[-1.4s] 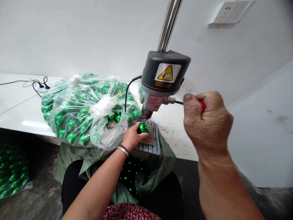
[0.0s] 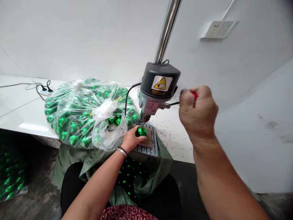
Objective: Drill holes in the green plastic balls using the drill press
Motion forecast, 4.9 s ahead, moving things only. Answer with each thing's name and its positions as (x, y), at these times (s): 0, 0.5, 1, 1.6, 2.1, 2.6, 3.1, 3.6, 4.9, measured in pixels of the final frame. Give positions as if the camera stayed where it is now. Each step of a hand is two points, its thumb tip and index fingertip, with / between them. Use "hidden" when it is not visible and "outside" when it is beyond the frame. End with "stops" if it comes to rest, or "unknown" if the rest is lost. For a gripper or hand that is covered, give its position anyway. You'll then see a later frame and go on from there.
shiny green plastic ball: (141, 133) (129, 158) hidden hidden hidden hidden hidden hidden hidden
shiny green plastic ball: hidden hidden hidden (118, 121) (124, 134) (137, 133) (142, 131) (144, 132) (145, 131)
left hand: (146, 138)/(143, 130) (131, 156)/(130, 141) (120, 123)/(123, 119) (117, 125)/(120, 119) (121, 131)/(122, 125) (136, 136)/(133, 127) (140, 132)/(136, 126) (142, 132)/(138, 126) (147, 136)/(143, 129)
right hand: (183, 94)/(185, 99) (185, 89)/(186, 92) (185, 91)/(186, 94) (183, 90)/(187, 94) (183, 91)/(186, 94) (186, 88)/(186, 93) (184, 88)/(187, 93) (186, 87)/(187, 92) (184, 92)/(187, 96)

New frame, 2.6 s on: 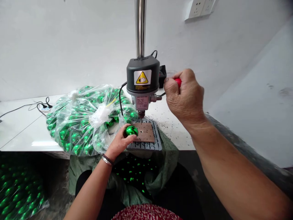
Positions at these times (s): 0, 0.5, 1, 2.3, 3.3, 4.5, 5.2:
drill press lever with red knob: (172, 87) (172, 87) (171, 87) (172, 90) (173, 102) (173, 92) (173, 92)
shiny green plastic ball: (131, 132) (134, 129) (135, 129) (142, 130) (145, 131) (143, 138) (130, 188)
left hand: (135, 135)/(131, 126) (138, 129)/(135, 125) (141, 130)/(136, 124) (147, 132)/(142, 126) (147, 134)/(143, 127) (144, 144)/(140, 134) (125, 125)/(129, 122)
right hand: (168, 78)/(170, 82) (166, 78)/(171, 82) (167, 77)/(170, 82) (166, 82)/(171, 86) (168, 99)/(174, 100) (167, 87)/(176, 88) (168, 87)/(172, 89)

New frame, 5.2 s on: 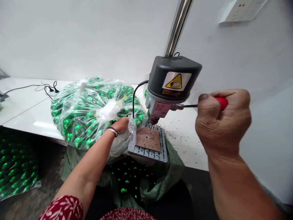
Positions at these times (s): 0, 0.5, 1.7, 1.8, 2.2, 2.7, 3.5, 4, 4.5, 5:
drill press lever with red knob: (209, 105) (209, 106) (209, 90) (207, 86) (205, 82) (209, 88) (205, 116) (200, 123) (195, 128) (209, 96)
shiny green plastic ball: hidden (124, 118) (143, 131) (143, 132) (148, 134) (148, 135) (148, 135) (148, 135) (148, 135) (145, 138)
left hand: (131, 126)/(135, 123) (129, 124)/(127, 119) (146, 133)/(143, 128) (147, 134)/(143, 128) (151, 140)/(148, 130) (151, 140)/(147, 129) (152, 141)/(147, 129) (152, 141)/(148, 130) (152, 141)/(147, 129) (149, 144)/(147, 133)
right hand: (205, 97)/(206, 100) (205, 97)/(205, 101) (209, 79)/(208, 86) (208, 73)/(207, 79) (205, 69)/(204, 75) (209, 76)/(208, 82) (200, 111)/(203, 113) (193, 119)/(199, 120) (186, 129)/(191, 129) (204, 81)/(209, 87)

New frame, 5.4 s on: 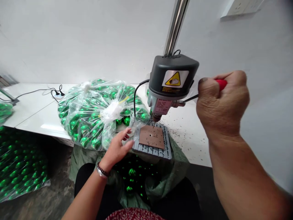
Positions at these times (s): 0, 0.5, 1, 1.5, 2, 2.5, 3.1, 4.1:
drill press lever with red knob: (209, 91) (209, 91) (209, 90) (207, 88) (206, 89) (207, 89) (205, 109) (192, 125)
shiny green plastic ball: hidden (127, 120) (143, 135) (143, 132) (147, 131) (151, 132) stops
left hand: (130, 140)/(131, 129) (128, 125)/(129, 118) (144, 137)/(144, 128) (147, 137)/(140, 126) (150, 135)/(146, 127) (154, 137)/(150, 126) stops
right hand: (204, 79)/(207, 82) (201, 79)/(208, 82) (205, 78)/(208, 82) (203, 76)/(212, 81) (203, 76)/(211, 80) (208, 76)/(206, 81) (203, 103)/(205, 107) (188, 124)/(192, 125)

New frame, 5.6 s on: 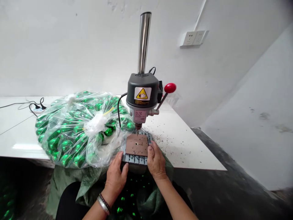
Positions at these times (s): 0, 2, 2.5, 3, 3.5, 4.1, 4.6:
shiny green plastic ball: hidden hidden hidden hidden (106, 146) (129, 158) (144, 159)
left hand: (125, 163)/(123, 152) (39, 106)/(44, 109) (84, 136)/(76, 130) (96, 144)/(104, 138) (104, 152)/(106, 141) (127, 158)/(130, 153) (139, 169)/(139, 153)
right hand: (150, 147)/(150, 141) (148, 149)/(150, 146) (148, 150)/(149, 146) (149, 150)/(149, 147) (148, 150)/(148, 148) (146, 155)/(145, 148) (141, 165)/(143, 149)

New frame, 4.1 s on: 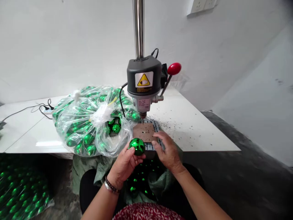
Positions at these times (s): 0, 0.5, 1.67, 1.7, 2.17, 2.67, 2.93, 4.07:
shiny green plastic ball: (137, 147) (152, 146) (139, 127) (139, 127) (142, 129) (142, 129) (142, 128) (143, 130)
left hand: (134, 147)/(137, 141) (148, 156)/(146, 141) (143, 129)/(140, 126) (143, 129)/(140, 126) (144, 134)/(140, 125) (145, 133)/(143, 123) (145, 130)/(142, 124) (146, 134)/(142, 125)
right hand: (153, 142)/(152, 136) (149, 152)/(150, 137) (163, 135)/(159, 134) (163, 135)/(159, 134) (147, 129)/(144, 124) (143, 129)/(142, 124) (153, 121)/(150, 120) (196, 70)/(185, 77)

